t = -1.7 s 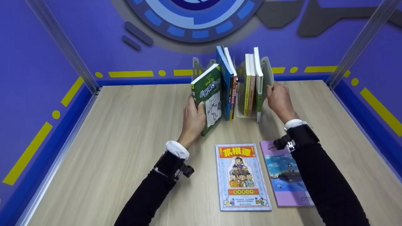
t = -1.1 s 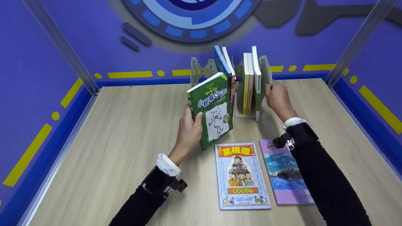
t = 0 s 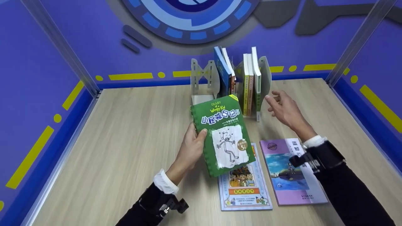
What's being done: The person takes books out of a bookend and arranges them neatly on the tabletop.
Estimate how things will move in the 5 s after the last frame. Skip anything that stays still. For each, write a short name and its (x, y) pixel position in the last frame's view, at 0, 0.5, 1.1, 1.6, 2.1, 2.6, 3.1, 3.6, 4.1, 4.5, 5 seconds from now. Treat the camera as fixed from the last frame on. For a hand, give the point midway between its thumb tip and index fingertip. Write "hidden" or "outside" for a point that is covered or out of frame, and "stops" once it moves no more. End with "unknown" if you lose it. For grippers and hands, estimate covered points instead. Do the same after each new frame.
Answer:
green Diary of a Wimpy Kid book: (223, 135) (227, 143) (233, 156) (235, 163) (237, 169) (241, 169) (246, 168) (250, 166) (251, 166) (247, 171) (246, 173)
left hand: (207, 125) (209, 132) (217, 141) (220, 149) (221, 159) (222, 161) (221, 161) (218, 156) (212, 145) (210, 127) (212, 113)
right hand: (271, 96) (255, 127) (245, 147) (246, 156) (249, 159) (252, 156) (258, 155) (262, 154) (263, 155) (260, 158) (257, 163)

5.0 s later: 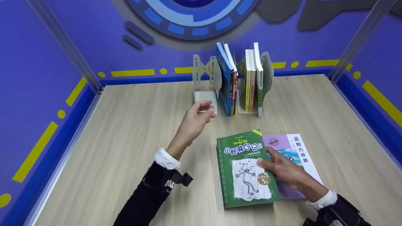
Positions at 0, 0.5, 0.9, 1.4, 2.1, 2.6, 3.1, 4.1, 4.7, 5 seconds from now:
left hand: (214, 109) (221, 94) (226, 83) (229, 74) (232, 68) (232, 66) (230, 66) (225, 68) (225, 69) (227, 71)

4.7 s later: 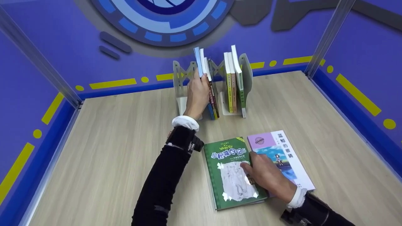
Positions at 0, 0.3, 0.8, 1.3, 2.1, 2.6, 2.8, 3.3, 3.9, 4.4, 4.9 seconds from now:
green Diary of a Wimpy Kid book: (235, 173) (235, 172) (236, 175) (236, 176) (238, 187) stops
blue book with cartoon rabbit cover: (203, 80) (203, 80) (202, 81) (201, 83) (202, 91) (200, 92) (200, 92) (197, 97) (193, 105) (191, 113) (187, 120)
left hand: (205, 73) (207, 75) (204, 80) (205, 86) (207, 98) (204, 99) (201, 100) (194, 104) (181, 110) (172, 115) (162, 115)

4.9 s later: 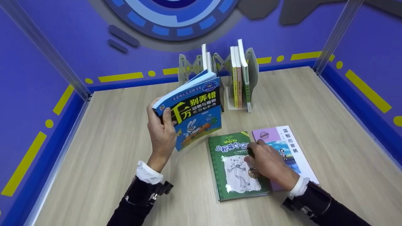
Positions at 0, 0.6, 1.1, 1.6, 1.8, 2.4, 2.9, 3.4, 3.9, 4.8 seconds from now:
blue book with cartoon rabbit cover: (192, 112) (186, 117) (185, 122) (187, 129) (188, 132) (194, 144) (198, 153) (203, 158) (204, 161) (204, 168)
left hand: (168, 106) (159, 107) (155, 108) (156, 110) (157, 111) (163, 115) (169, 118) (174, 123) (176, 126) (179, 132)
right hand: (249, 155) (249, 155) (248, 154) (242, 145) (240, 142) (234, 139) (229, 142) (226, 147) (225, 150) (223, 156)

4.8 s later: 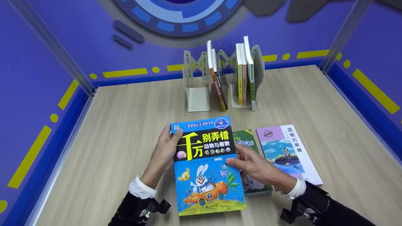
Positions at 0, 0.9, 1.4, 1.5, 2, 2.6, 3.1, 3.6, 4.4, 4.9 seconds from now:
blue book with cartoon rabbit cover: (207, 165) (208, 159) (205, 160) (204, 161) (200, 163) (198, 163) (195, 163) (186, 163) (185, 166) (184, 168)
left hand: (183, 129) (181, 140) (171, 145) (170, 146) (180, 153) (180, 154) (177, 154) (168, 155) (167, 161) (167, 161)
right hand: (226, 154) (230, 148) (227, 150) (226, 151) (222, 154) (219, 155) (217, 154) (223, 146) (233, 102) (229, 86)

